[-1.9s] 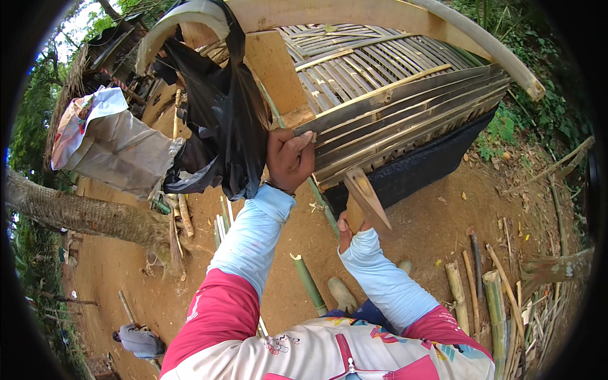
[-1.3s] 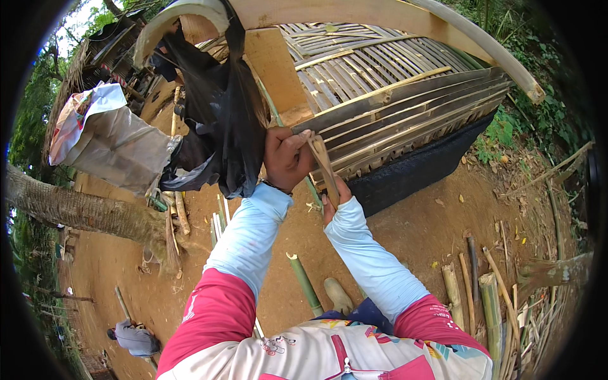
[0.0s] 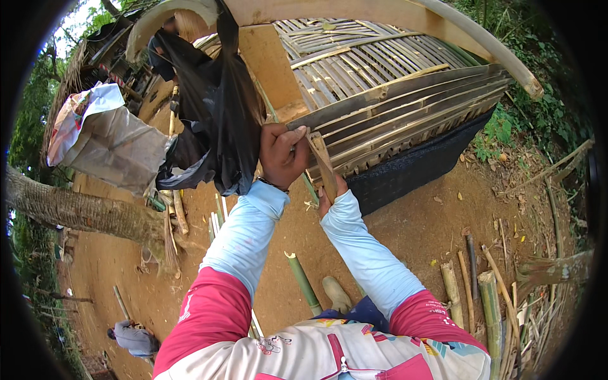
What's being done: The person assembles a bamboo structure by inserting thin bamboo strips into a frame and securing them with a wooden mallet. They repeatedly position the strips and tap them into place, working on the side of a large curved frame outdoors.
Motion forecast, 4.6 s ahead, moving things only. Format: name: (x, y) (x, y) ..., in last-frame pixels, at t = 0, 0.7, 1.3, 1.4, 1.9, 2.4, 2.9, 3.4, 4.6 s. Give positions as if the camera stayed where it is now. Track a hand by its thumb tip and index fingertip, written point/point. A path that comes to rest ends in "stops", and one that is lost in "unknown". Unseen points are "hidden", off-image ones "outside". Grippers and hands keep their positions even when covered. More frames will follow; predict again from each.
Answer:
wooden-handled hammer: (325, 170) (343, 141) (335, 172) (357, 211) (330, 175) (354, 204) (368, 206) (406, 99) (419, 87)
left hand: (304, 133)/(303, 133) (297, 134)/(288, 118) (299, 132)/(286, 114) (301, 132)/(287, 114) (303, 133)/(289, 115) (302, 132)/(287, 115) (303, 132)/(287, 116) (294, 134)/(279, 117) (292, 135)/(282, 117)
right hand: (322, 192)/(331, 173) (325, 163)/(337, 145) (324, 189)/(328, 173) (323, 195)/(329, 180) (322, 193)/(325, 178) (328, 192)/(330, 179) (331, 190)/(338, 179) (358, 115)/(386, 107) (369, 100)/(398, 100)

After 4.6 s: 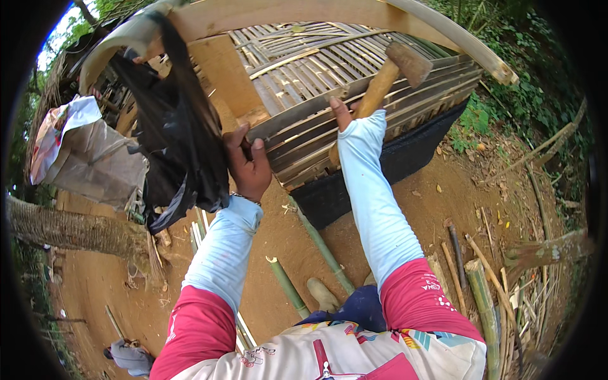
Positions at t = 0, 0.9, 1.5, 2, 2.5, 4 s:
wooden-handled hammer: (382, 84) (322, 195) (318, 175) (386, 93) (379, 75) (341, 79)
long dark bamboo strip: (357, 90) (353, 90) (356, 97) (347, 100) (342, 93) (359, 87)
left hand: (255, 142)/(244, 126) (260, 139)/(248, 126) (262, 139)/(250, 126) (263, 139)/(252, 126) (263, 140)/(251, 125) (111, 129)/(101, 118)
right hand: (330, 101)/(361, 98) (296, 194)/(299, 189) (297, 182)/(298, 172) (332, 113)/(369, 89) (335, 105)/(364, 80) (334, 106)/(346, 86)

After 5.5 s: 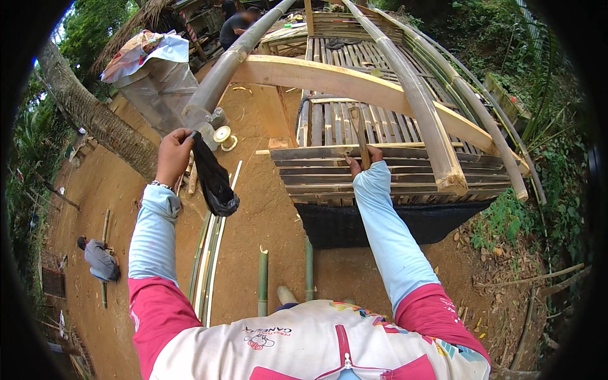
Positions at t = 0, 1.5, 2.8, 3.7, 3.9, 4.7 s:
wooden-handled hammer: (362, 141) (379, 149) (313, 210) (309, 184) (315, 204) (313, 194)
black plastic bag: (215, 180) (343, 115) stops
long dark bamboo strip: (376, 153) (390, 158) (406, 149) stops
left hand: (194, 136)/(197, 136) (284, 171)/(279, 165) (288, 154)/(280, 132) (288, 154)/(279, 132) (288, 154)/(279, 131) (286, 155)/(285, 134)
right hand: (351, 159)/(366, 149) (362, 159)/(377, 153) (295, 212)/(304, 210) (297, 195)/(306, 194) (298, 197)/(308, 197) (293, 206)/(303, 204)

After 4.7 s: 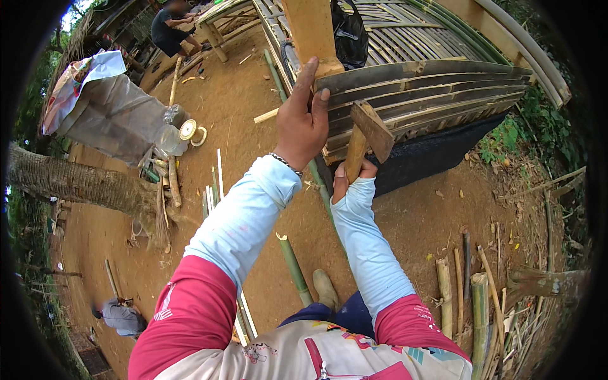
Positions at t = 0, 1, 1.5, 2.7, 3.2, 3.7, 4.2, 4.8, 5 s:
wooden-handled hammer: (361, 142) (348, 125) (347, 126) (489, 234) (516, 216) (528, 157) (530, 81) (525, 72) (527, 75)
long dark bamboo strip: (427, 68) (424, 68) (424, 67) (443, 65) (443, 65) (443, 65) (463, 75) (435, 68) (440, 63)
left hand: (324, 92)/(312, 62) (320, 89)/(321, 68) (319, 88)/(320, 66) (497, 228)/(484, 221) (532, 210)/(518, 208) (522, 157)/(520, 160) (498, 96)/(496, 80) (461, 70)/(459, 64) (474, 72)/(472, 69)
right hand: (340, 168)/(351, 162) (333, 153)/(351, 140) (336, 148)/(352, 136) (483, 245)/(481, 243) (512, 224)/(509, 219) (522, 155)/(517, 158) (524, 81)/(522, 82) (522, 72)/(518, 76) (520, 70)/(517, 78)

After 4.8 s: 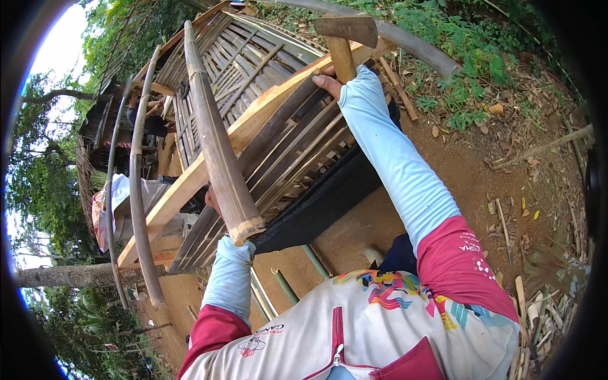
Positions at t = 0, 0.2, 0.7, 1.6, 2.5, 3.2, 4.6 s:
wooden-handled hammer: (340, 55) (357, 48) (347, 47) (365, 41) (364, 45) (358, 49) (368, 43)
long dark bamboo strip: (255, 150) (255, 141) (240, 141) (226, 178) (260, 133) (251, 139) (239, 165)
left hand: (230, 184)/(226, 180) (234, 182)/(234, 178) (292, 205)/(291, 203) (274, 253)/(271, 260) (206, 203)/(205, 206) (205, 205)/(204, 206) (284, 241)/(287, 245)
right hand: (314, 81)/(333, 78) (314, 77)/(343, 73) (306, 76)/(339, 67) (326, 63)/(356, 49) (324, 67)/(351, 65) (315, 74)/(346, 69) (330, 64)/(352, 62)

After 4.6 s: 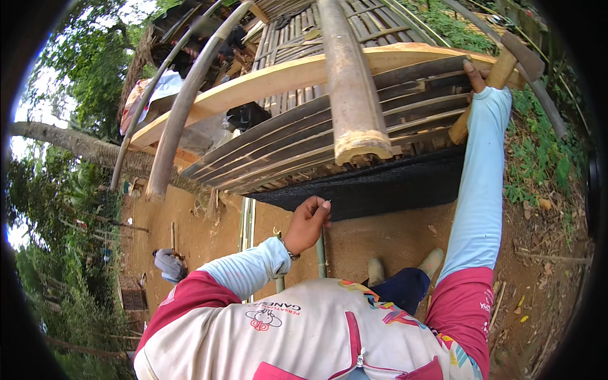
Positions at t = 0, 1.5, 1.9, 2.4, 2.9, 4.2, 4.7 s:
wooden-handled hammer: (503, 68) (494, 65) (494, 64) (493, 65) (495, 66) (462, 139) (462, 132)
long dark bamboo strip: (318, 106) (362, 84) (362, 84) (360, 85) (364, 85) stops
left hand: (329, 204)/(329, 210) (436, 75)/(439, 80) (436, 75)/(440, 79) (436, 72)/(440, 76) stops
right hand: (465, 63)/(479, 75) (452, 62)/(471, 76) (452, 62)/(471, 76) (452, 62)/(473, 78) (453, 62)/(475, 78) (446, 150)/(461, 135) (459, 139)/(462, 119)

